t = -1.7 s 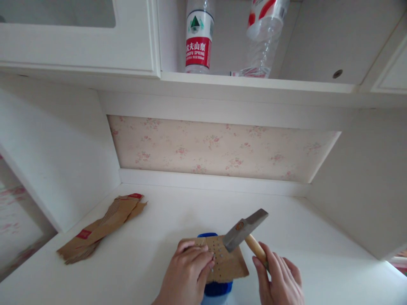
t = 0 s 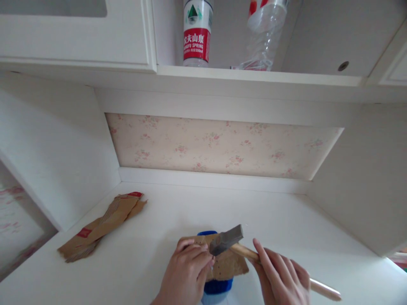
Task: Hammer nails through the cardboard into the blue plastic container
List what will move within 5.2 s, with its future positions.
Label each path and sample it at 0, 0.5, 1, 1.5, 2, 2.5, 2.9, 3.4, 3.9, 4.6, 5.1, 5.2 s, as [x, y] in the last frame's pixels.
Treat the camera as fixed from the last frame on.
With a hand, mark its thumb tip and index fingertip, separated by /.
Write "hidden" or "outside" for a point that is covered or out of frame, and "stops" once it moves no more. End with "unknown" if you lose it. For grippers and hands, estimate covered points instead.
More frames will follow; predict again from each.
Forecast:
hammer with wooden handle: [244, 251] [244, 240] [246, 244] [244, 242] [242, 243] [245, 241] [245, 241] [243, 243] [249, 245] [238, 245] [234, 253] [235, 249]
left hand: [210, 258]/[213, 268] [210, 259]/[218, 263] [210, 261]/[219, 263] [208, 261]/[218, 261] [208, 261]/[218, 261] [206, 256]/[214, 262] [205, 256]/[213, 265] [205, 259]/[218, 264] [208, 258]/[216, 266] [208, 260]/[216, 267] stops
right hand: [257, 260]/[257, 240] [250, 261]/[255, 268] [251, 269]/[257, 275] [243, 263]/[243, 267] [244, 263]/[244, 270] [246, 261]/[244, 268] [246, 262]/[241, 263] [245, 262]/[239, 261] [254, 269]/[260, 275] [252, 268]/[257, 276] [248, 271]/[253, 280] [247, 267]/[252, 275]

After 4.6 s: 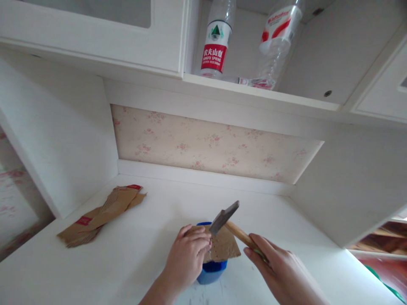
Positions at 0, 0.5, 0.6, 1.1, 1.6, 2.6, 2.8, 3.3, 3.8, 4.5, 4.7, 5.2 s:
left hand: [209, 244]/[216, 250] [208, 244]/[213, 254] [208, 243]/[214, 252] [208, 243]/[216, 248] [209, 243]/[218, 250] [215, 240]/[219, 253] [215, 237]/[218, 253] [215, 240]/[219, 256] [212, 240]/[216, 255] stops
right hand: [248, 248]/[251, 256] [244, 251]/[247, 259] [244, 248]/[246, 255] [237, 244]/[238, 251] [235, 247]/[235, 255] [233, 245]/[232, 251] [233, 246]/[231, 253] [238, 245]/[234, 247] [247, 249]/[248, 258] [247, 251]/[245, 254] [246, 249]/[242, 248] [246, 248]/[247, 256]

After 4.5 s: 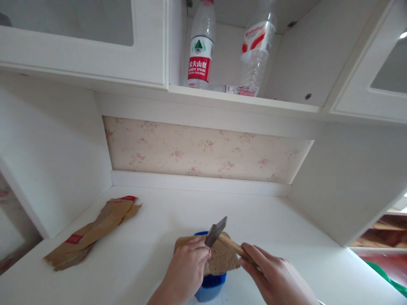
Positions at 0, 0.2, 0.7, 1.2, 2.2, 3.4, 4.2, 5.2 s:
right hand: [244, 259]/[242, 263] [243, 257]/[239, 257] [243, 256]/[244, 265] [244, 256]/[245, 266] [243, 260]/[245, 261] [245, 262]/[243, 265] [246, 268]/[239, 257] [245, 265]/[238, 256]

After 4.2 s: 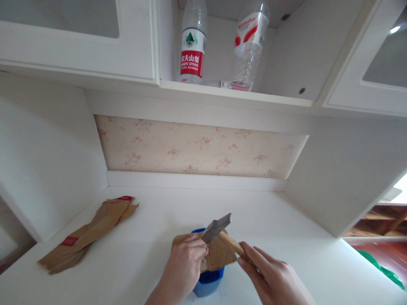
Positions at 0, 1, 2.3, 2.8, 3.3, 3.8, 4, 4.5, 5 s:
left hand: [204, 248]/[211, 264] [205, 247]/[211, 265] [205, 248]/[212, 252] [206, 249]/[214, 255] [206, 249]/[212, 258] [206, 250]/[212, 262] stops
right hand: [243, 261]/[236, 251] [242, 259]/[235, 250] [231, 256]/[231, 261] [236, 244]/[237, 252] [239, 246]/[241, 255] [239, 250]/[245, 263] [239, 253]/[243, 265] [241, 257]/[243, 264] [241, 257]/[243, 265]

